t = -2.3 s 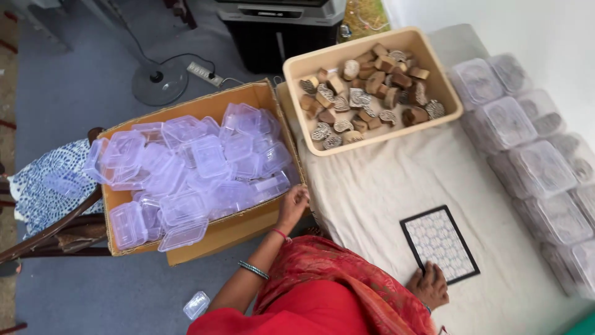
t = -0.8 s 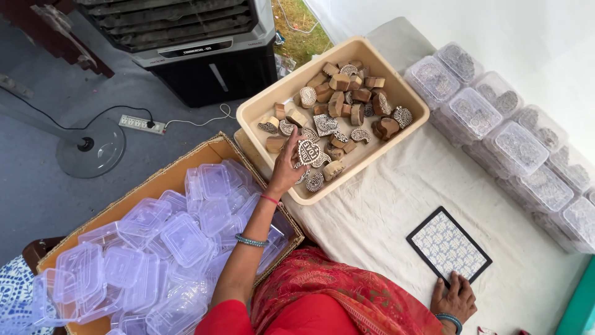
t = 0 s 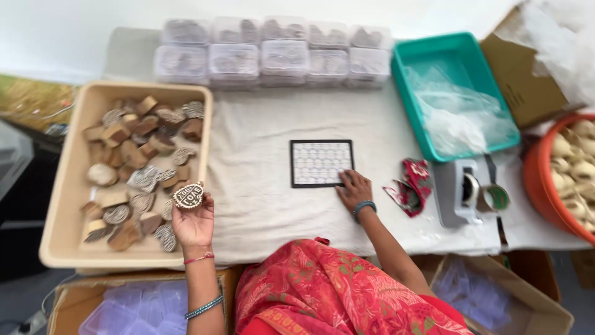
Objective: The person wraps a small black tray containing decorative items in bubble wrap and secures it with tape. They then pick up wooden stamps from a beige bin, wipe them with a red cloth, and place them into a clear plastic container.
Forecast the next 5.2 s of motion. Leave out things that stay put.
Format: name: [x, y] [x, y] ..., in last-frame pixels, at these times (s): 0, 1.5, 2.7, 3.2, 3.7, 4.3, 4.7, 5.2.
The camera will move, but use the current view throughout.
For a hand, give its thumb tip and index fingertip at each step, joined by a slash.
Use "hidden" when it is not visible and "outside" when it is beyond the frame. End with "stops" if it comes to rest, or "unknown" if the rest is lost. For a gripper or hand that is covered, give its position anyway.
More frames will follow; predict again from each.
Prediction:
heart-shaped LOVE wooden stamp: [189, 195] [290, 178] [301, 172] [317, 183] [322, 164] [326, 175] [320, 172] [320, 176]
red patterned cloth: [411, 187] [293, 154] [308, 184] [323, 178] [334, 175] [342, 176] [330, 181] [331, 182]
left hand: [172, 198]/[189, 181] [273, 167]/[293, 168] [283, 160]/[298, 162] [310, 166]/[320, 176] [317, 170]/[318, 164] [318, 173]/[328, 174] [316, 173]/[315, 171] [321, 176]/[315, 174]
right hand: [337, 187]/[342, 172] [300, 176]/[288, 165] [327, 204]/[314, 201] [312, 200]/[321, 170] [329, 180]/[337, 162] [345, 169]/[347, 163] [326, 187]/[333, 166] [324, 187]/[335, 173]

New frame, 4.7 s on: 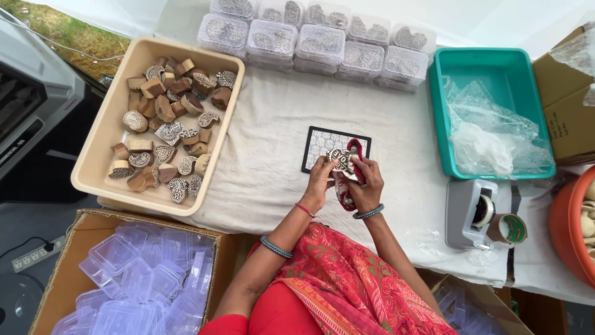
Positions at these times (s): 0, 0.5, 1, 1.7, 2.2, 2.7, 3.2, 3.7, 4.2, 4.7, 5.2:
heart-shaped LOVE wooden stamp: [340, 161] [340, 165] [336, 172] [334, 166] [340, 166] [323, 162] [339, 172] [373, 161] [393, 152] [388, 150] [388, 150]
red patterned cloth: [351, 174] [351, 175] [347, 181] [346, 190] [351, 175] [338, 197] [409, 191] [409, 191] [409, 191] [406, 198] [398, 198]
left hand: [335, 161]/[335, 160] [340, 165]/[335, 163] [335, 167]/[329, 165] [336, 171]/[331, 154] [339, 171]/[333, 156] [325, 163]/[322, 156] [341, 177]/[329, 160] [292, 194]/[289, 182] [202, 203]/[203, 197] [157, 176]/[146, 166] [154, 160]/[145, 151]
right hand: [343, 176]/[353, 156] [340, 176]/[354, 164] [334, 183]/[348, 163] [352, 193]/[341, 180] [342, 175]/[353, 159] [339, 199]/[334, 183] [345, 191]/[358, 160] [366, 165]/[372, 152] [382, 160]/[404, 140] [394, 208]/[405, 197] [382, 212]/[400, 190]

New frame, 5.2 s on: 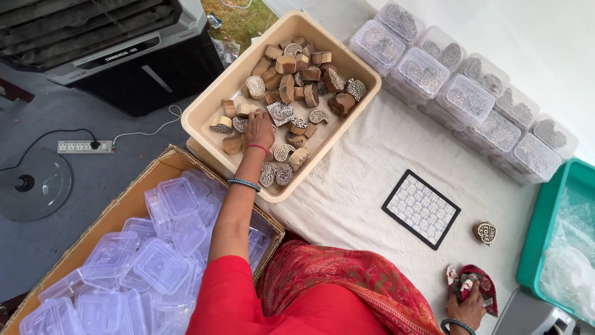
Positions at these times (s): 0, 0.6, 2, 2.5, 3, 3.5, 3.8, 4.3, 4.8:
red patterned cloth: [472, 286] [472, 289] [449, 243] [429, 254] [442, 261] [440, 257] [436, 255] [432, 249] [429, 244]
leaf-pattern wooden stamp: [269, 132] [273, 138] [416, 224] [344, 166] [264, 121] stops
paisley wooden stamp: [232, 144] [232, 144] [232, 144] [232, 144] [232, 144] hidden hidden hidden [209, 124]
left hand: [268, 130]/[265, 116] [273, 136]/[268, 129] [416, 210]/[434, 221] [334, 156]/[345, 158] [243, 125]/[231, 112] [248, 149]/[245, 124] [235, 142]/[227, 125] [248, 140]/[248, 136] [237, 110]/[222, 107]
right hand: [449, 290]/[478, 279] [463, 282]/[481, 292] [442, 244]/[457, 233] [426, 250]/[433, 242] [444, 255]/[451, 250] [441, 252]/[449, 247] [437, 250]/[444, 245] [431, 247]/[439, 241] [427, 241]/[436, 236]

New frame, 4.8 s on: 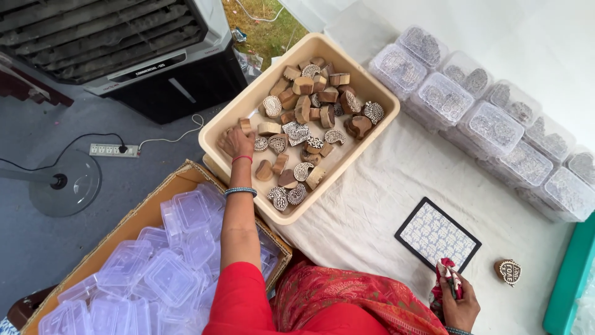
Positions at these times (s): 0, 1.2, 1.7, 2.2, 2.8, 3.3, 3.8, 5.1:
red patterned cloth: [446, 282] [462, 284] [477, 285] [477, 301] [477, 311] [519, 316] [488, 309] [470, 298]
paisley wooden stamp: [226, 142] [433, 264] [443, 258] [450, 273] [461, 277] [460, 261] [463, 273] [441, 270]
left hand: [254, 131]/[240, 127] [451, 271]/[472, 246] [453, 277]/[469, 250] [456, 281]/[456, 269] [469, 292]/[476, 275] [467, 276]/[472, 251] [474, 287]/[483, 269] [455, 281]/[456, 273]
right hand: [444, 279]/[454, 274] [448, 295]/[461, 278] [475, 289]/[487, 279] [473, 292]/[490, 283] [486, 309]/[491, 288] [525, 321]/[545, 309] [499, 306]/[509, 291] [474, 290]/[478, 280]

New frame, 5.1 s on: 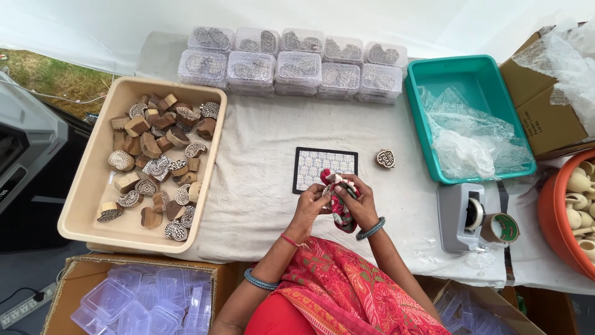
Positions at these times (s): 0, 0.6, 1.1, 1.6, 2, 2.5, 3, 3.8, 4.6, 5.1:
red patterned cloth: [340, 196] [332, 196] [342, 181] [361, 193] [345, 188] [340, 191] [351, 191] [369, 183] [351, 195] [345, 189]
paisley wooden stamp: [328, 193] [319, 184] [328, 171] [323, 168] [334, 180] [328, 185] [320, 182] [332, 182] [338, 185] [339, 179]
left hand: [329, 193]/[331, 186] [323, 185]/[321, 181] [330, 177]/[325, 183] [319, 176]/[317, 176] [324, 180]/[322, 175] [330, 187]/[327, 167] [321, 185]/[321, 168] [334, 190]/[328, 154] [346, 195]/[341, 172] [336, 185]/[337, 172]
right hand: [337, 189]/[338, 180] [325, 203]/[328, 176] [341, 181]/[345, 165] [362, 191]/[363, 178] [339, 186]/[348, 171] [345, 187]/[345, 171] [354, 190]/[351, 171] [379, 176]/[382, 165] [349, 185]/[354, 175] [336, 197]/[349, 171]

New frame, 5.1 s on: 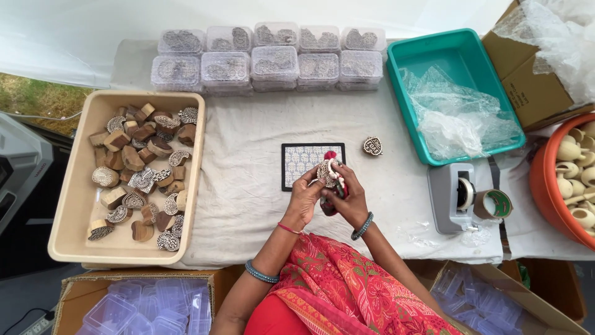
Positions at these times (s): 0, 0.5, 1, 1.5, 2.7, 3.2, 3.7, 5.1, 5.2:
red patterned cloth: [334, 182] [349, 187] [348, 192] [366, 210] [381, 191] hidden hidden [382, 201] [372, 193]
paisley wooden stamp: [327, 173] [323, 175] [329, 169] [351, 186] hidden hidden [356, 150] stops
clear hinged plastic container: hidden hidden hidden hidden outside outside outside [245, 203] [261, 197]
left hand: [323, 180]/[324, 167] [316, 173]/[318, 174] [319, 173]/[328, 173] [345, 185]/[345, 185] [268, 273]/[265, 266] outside outside [208, 222]/[216, 196] [224, 213]/[234, 188]
right hand: [324, 192]/[334, 166] [344, 180]/[349, 170] [351, 207]/[343, 191] [369, 189]/[367, 190] [350, 140]/[372, 127] unknown

